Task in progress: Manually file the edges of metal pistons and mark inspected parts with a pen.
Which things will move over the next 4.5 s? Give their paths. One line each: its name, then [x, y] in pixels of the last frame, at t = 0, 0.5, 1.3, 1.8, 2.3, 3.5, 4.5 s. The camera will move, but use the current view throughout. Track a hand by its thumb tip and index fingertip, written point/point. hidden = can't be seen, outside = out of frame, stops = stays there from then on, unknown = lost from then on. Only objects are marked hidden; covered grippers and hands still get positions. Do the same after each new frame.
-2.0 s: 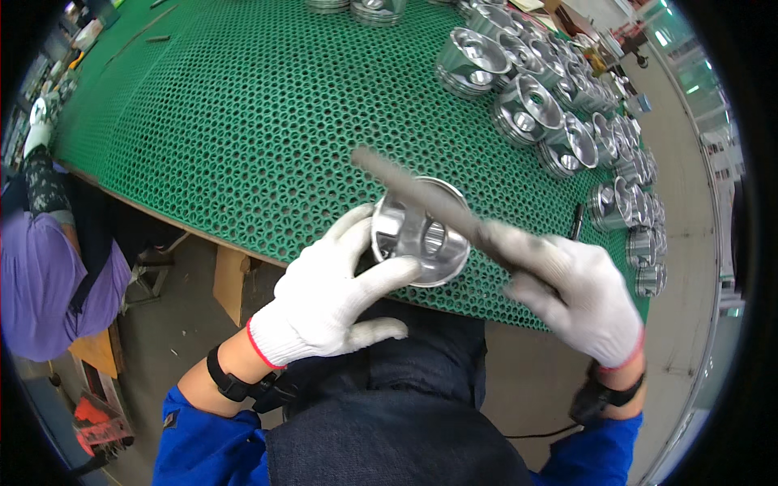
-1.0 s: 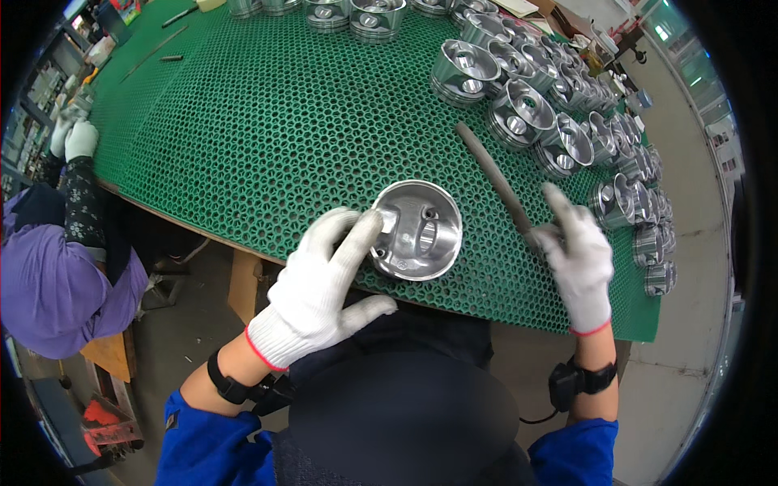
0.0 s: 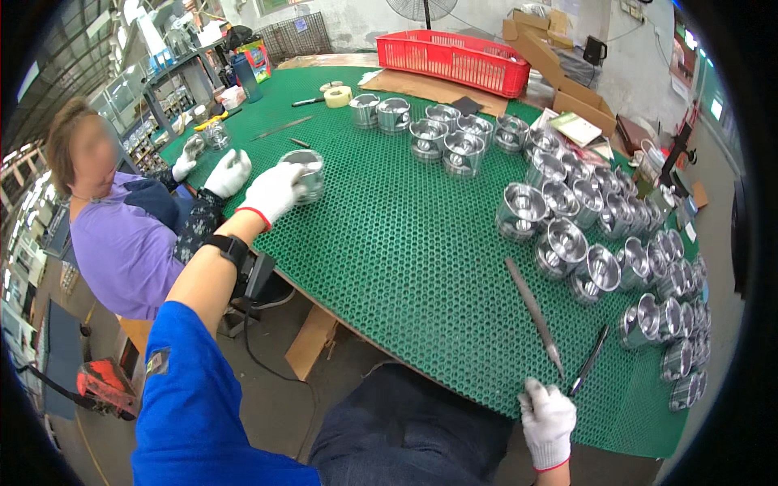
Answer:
shiny aluminium piston: [303, 176] [285, 177] [285, 177] hidden hidden hidden hidden
shiny aluminium piston: [394, 115] [394, 115] [381, 114] [428, 262] [483, 320] [502, 382] [484, 350]
shiny aluminium piston: [365, 111] [365, 111] [346, 107] [394, 216] [438, 256] stops
black marker pen: [590, 361] [590, 361] [590, 361] [590, 361] [590, 361] [590, 361] [502, 433]
left hand: [300, 190]/[296, 180] [324, 138]/[322, 118] [383, 132]/[369, 110] [402, 302]/[399, 262] [453, 370]/[469, 296] [461, 422]/[492, 334] [446, 428]/[465, 394]
right hand: [525, 399]/[529, 383] [529, 402]/[532, 383] [515, 417]/[525, 390] [527, 402]/[531, 384] [524, 396]/[531, 375] [546, 401]/[548, 374] [537, 437]/[552, 416]

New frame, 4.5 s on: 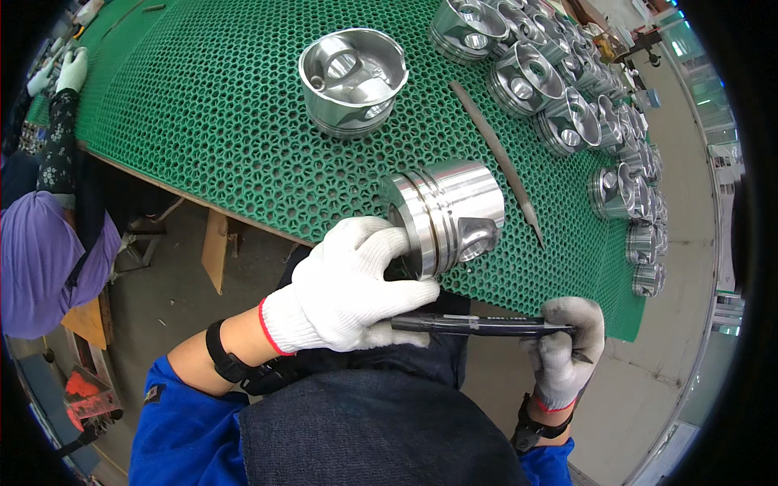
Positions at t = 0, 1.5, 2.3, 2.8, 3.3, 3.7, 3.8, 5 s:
shiny aluminium piston: [446, 219] [425, 181] hidden [397, 99] [220, 94] [255, 109] [252, 109] [215, 70]
black marker pen: [480, 326] [442, 305] [536, 199] [543, 213] [556, 199] [559, 203] [557, 202] [521, 280]
left hand: [413, 338]/[433, 291] [395, 293]/[404, 260] unknown
right hand: [537, 340]/[552, 312] [498, 324]/[496, 291] [559, 249]/[575, 231] [564, 259]/[577, 240] [571, 243]/[582, 226] [570, 248]/[582, 225] [571, 247]/[582, 224] [540, 311]/[549, 266]

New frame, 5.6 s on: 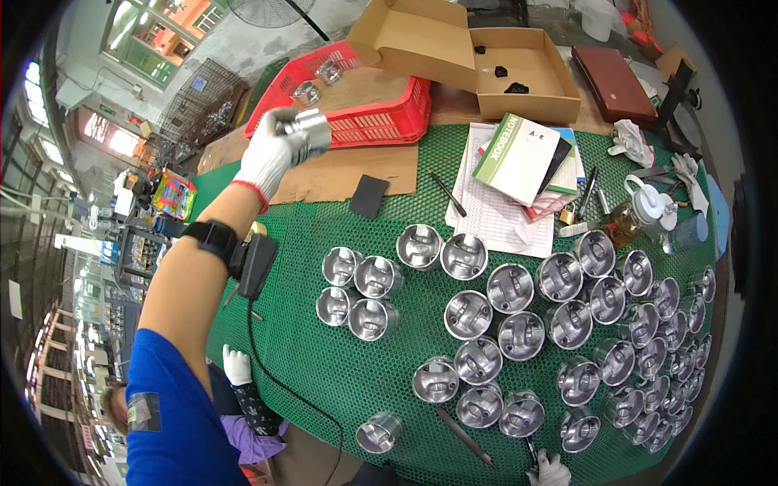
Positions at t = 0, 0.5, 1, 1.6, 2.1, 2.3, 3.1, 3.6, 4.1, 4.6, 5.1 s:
shiny aluminium piston: [305, 134] [362, 100] [367, 81] hidden hidden hidden hidden hidden hidden hidden hidden
shiny aluminium piston: [379, 433] [379, 433] [379, 433] [379, 433] [379, 433] [379, 433] [419, 452] [412, 484] outside outside outside
black marker pen: [532, 452] hidden hidden [537, 461] [544, 450] [547, 448] [538, 439] [541, 441] [542, 434] [540, 441] [540, 441]
left hand: [302, 135]/[295, 118] [371, 111]/[347, 89] [388, 128]/[365, 125] [362, 311]/[371, 270] [337, 433]/[330, 415] [344, 432]/[334, 414] [418, 452]/[403, 443] [415, 481]/[384, 477] outside/[365, 481] outside outside/[408, 482]
right hand: [527, 474]/[540, 448] [524, 483]/[537, 460] outside/[535, 466] [537, 483]/[548, 456] [545, 472]/[557, 448] [551, 471]/[562, 447] [560, 446]/[563, 437] [565, 445]/[566, 440] [568, 437]/[571, 431] [556, 478]/[569, 467] outside/[443, 485]

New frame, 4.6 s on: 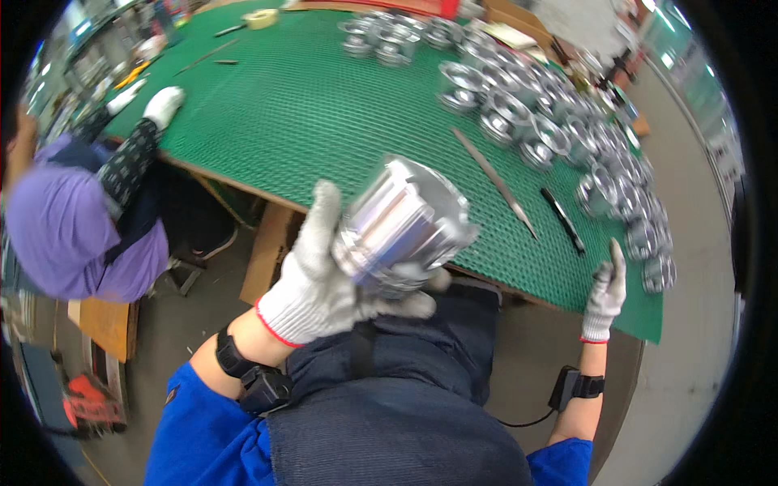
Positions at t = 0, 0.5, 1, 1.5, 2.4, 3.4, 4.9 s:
shiny aluminium piston: [401, 228] [436, 239] [450, 207] [470, 174] [469, 186] [397, 148] [263, 55]
small thin metal scraper: hidden [479, 269] [461, 271] [508, 262] [455, 295] hidden hidden
left hand: [321, 176]/[417, 201] [405, 304]/[421, 236] [426, 267]/[423, 182] [444, 210]/[421, 162] [446, 242]/[437, 165] [356, 202]/[375, 191] [340, 229]/[323, 158]
right hand: [603, 263]/[610, 242] [480, 270]/[463, 283] [461, 276]/[470, 272] [505, 266]/[486, 280] [470, 300]/[481, 293] [529, 251]/[532, 224] [541, 264]/[542, 245]

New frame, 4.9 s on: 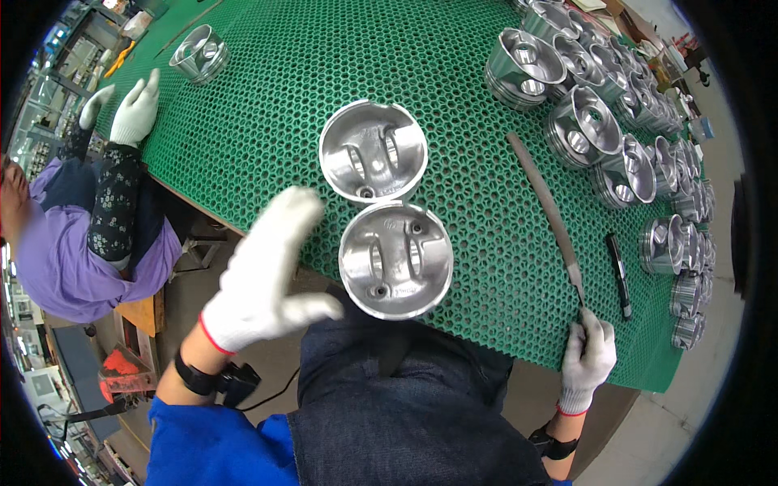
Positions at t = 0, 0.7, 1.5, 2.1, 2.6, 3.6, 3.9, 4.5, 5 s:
shiny aluminium piston: [395, 260] [481, 288] [474, 295] [464, 350] [494, 297] [505, 313] [493, 300] [473, 294] [462, 294]
long metal hand file: [551, 215] [551, 215] [551, 215] [551, 215] [551, 215] [551, 215] [547, 213] [523, 348] [475, 325]
small thin metal scraper: hidden hidden hidden [501, 365] [498, 370] [493, 380] [576, 245] hidden hidden
left hand: [342, 308]/[315, 209] [441, 328]/[456, 248] [405, 300]/[476, 241] [421, 402]/[465, 336] [507, 358]/[459, 197] [490, 366]/[514, 247] [442, 363]/[490, 218] [442, 351]/[448, 315] [437, 341]/[436, 309]
right hand: [578, 327]/[586, 309] [571, 325]/[581, 312] [556, 352]/[567, 331] [494, 378]/[496, 363] [511, 383]/[512, 375] [497, 386]/[507, 378] [563, 263]/[587, 226] [511, 391]/[537, 361] [483, 394]/[499, 352]

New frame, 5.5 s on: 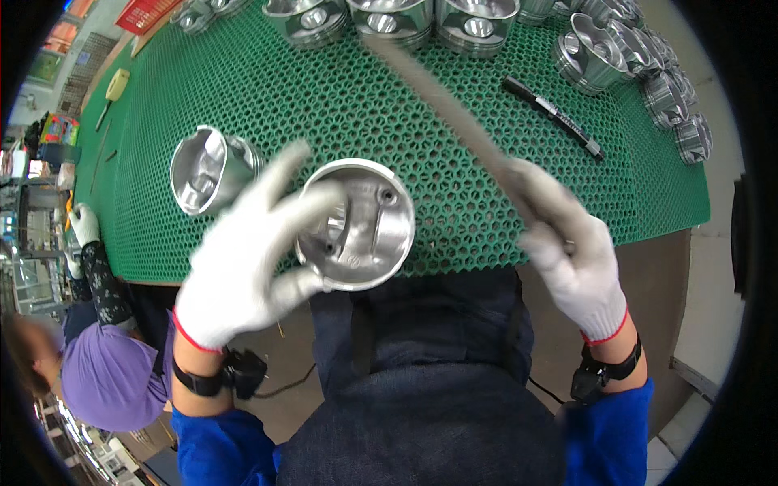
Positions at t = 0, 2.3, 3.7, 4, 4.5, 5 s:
shiny aluminium piston: [355, 225] [421, 199] [113, 236] [113, 236] [113, 236] hidden
shiny aluminium piston: [213, 170] [213, 170] [200, 185] [284, 168] [321, 271] [329, 245]
long metal hand file: [467, 129] [433, 135] [481, 139] [506, 133] [498, 127] [510, 130]
left hand: [344, 283]/[335, 205] [406, 267]/[404, 238] [242, 247]/[197, 182] [317, 231]/[264, 125] [364, 332]/[269, 209] [226, 218]/[367, 198]
right hand: [515, 240]/[510, 167] [508, 210]/[475, 149] [525, 197]/[522, 165] [533, 208]/[551, 152] [556, 176]/[549, 155] [584, 207]/[575, 200]

